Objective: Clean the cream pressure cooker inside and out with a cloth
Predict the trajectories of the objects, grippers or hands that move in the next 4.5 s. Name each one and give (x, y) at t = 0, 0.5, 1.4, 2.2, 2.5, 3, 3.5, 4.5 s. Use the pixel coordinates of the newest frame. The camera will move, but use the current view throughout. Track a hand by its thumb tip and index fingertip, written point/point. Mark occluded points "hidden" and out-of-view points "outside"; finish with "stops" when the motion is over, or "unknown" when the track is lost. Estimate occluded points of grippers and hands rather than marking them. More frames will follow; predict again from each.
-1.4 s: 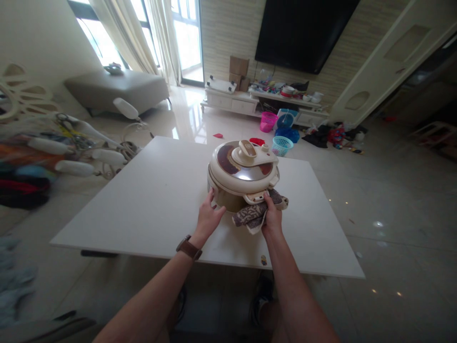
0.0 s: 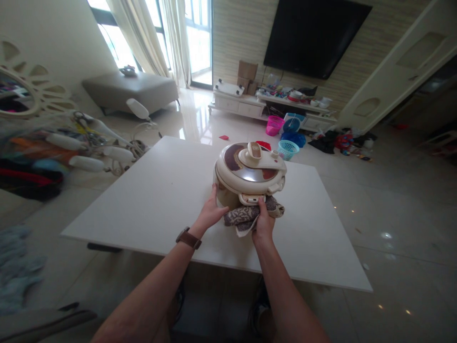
brown and beige patterned cloth: (253, 214) (252, 213) (235, 234) (179, 176) (230, 175) (217, 172) (229, 174) (220, 202)
left hand: (228, 207)/(216, 181) (226, 206)/(218, 183) (231, 216)/(234, 218) (186, 177)/(176, 167) (229, 192)/(225, 175) (222, 185)/(219, 172) (233, 188)/(233, 170) (231, 203)/(226, 198)
right hand: (260, 197)/(263, 196) (259, 197)/(262, 196) (247, 220)/(246, 216) (256, 205)/(254, 204) (255, 203)/(253, 203) (258, 204)/(256, 202) (256, 205)/(254, 203) (259, 202)/(257, 201)

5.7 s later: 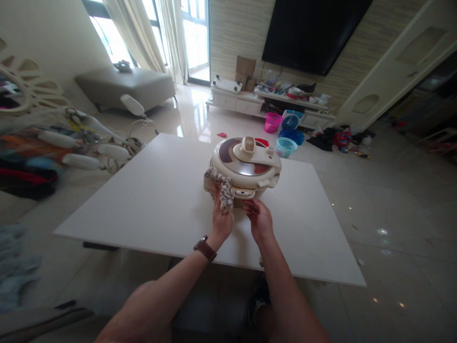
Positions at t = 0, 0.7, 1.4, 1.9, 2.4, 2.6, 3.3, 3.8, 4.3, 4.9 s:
brown and beige patterned cloth: (220, 188) (219, 175) (221, 190) (222, 199) (213, 191) (209, 189) (218, 203) (206, 191) (216, 172) (232, 173)
left hand: (231, 201)/(224, 183) (228, 190)/(226, 171) unknown

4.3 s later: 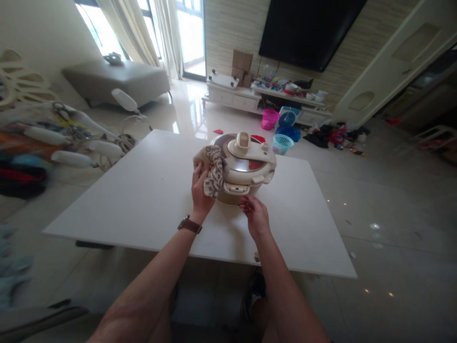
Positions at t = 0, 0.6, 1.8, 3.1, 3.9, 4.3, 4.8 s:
brown and beige patterned cloth: (210, 169) (226, 169) (207, 189) (209, 190) (207, 186) stops
left hand: (216, 181)/(210, 165) (230, 183)/(234, 166) (218, 199)/(216, 197) (220, 200)/(217, 199) (215, 197)/(214, 196) stops
right hand: (248, 197)/(246, 197) (248, 198)/(245, 197) (246, 193)/(246, 196) (268, 176)/(266, 183) (269, 182)/(267, 193) stops

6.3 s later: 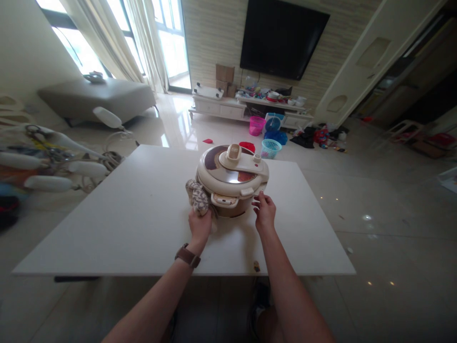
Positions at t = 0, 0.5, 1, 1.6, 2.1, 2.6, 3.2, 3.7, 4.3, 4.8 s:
brown and beige patterned cloth: (199, 198) (198, 194) (187, 199) (276, 194) (242, 178) (252, 183) (252, 208) (241, 216) stops
left hand: (209, 209)/(208, 209) (205, 202)/(204, 200) (177, 201)/(180, 190) (213, 207)/(221, 207) (207, 201)/(209, 202) (211, 202)/(213, 201) (218, 195)/(217, 199) stops
right hand: (260, 189)/(259, 197) (262, 186)/(259, 195) (259, 200)/(254, 205) (281, 198)/(278, 192) (244, 199)/(236, 181) (247, 204)/(248, 186) (248, 208)/(251, 206) (241, 213)/(245, 211) (241, 214)/(243, 211) unknown

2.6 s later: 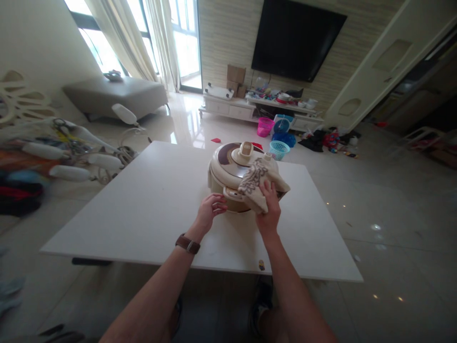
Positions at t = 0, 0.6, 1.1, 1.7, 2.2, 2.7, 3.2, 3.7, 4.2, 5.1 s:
cream pressure cooker: (240, 176) (242, 175) (242, 175) (242, 175) (243, 175) (243, 174) (243, 175) (242, 175) (241, 175) (225, 174)
brown and beige patterned cloth: (262, 182) (260, 207) (249, 214) (248, 214) (249, 213) (250, 211) (265, 203) (274, 198) stops
left hand: (221, 198)/(223, 197) (229, 191)/(227, 195) (229, 192)/(226, 195) (229, 192)/(226, 195) (229, 192)/(226, 195) (230, 192)/(226, 195) (229, 192)/(226, 195) (244, 200)/(244, 202) (248, 197)/(249, 201) (208, 188)/(218, 197)
right hand: (257, 202)/(258, 185) (256, 207)/(258, 205) (248, 211)/(252, 210) (248, 212)/(250, 210) unknown

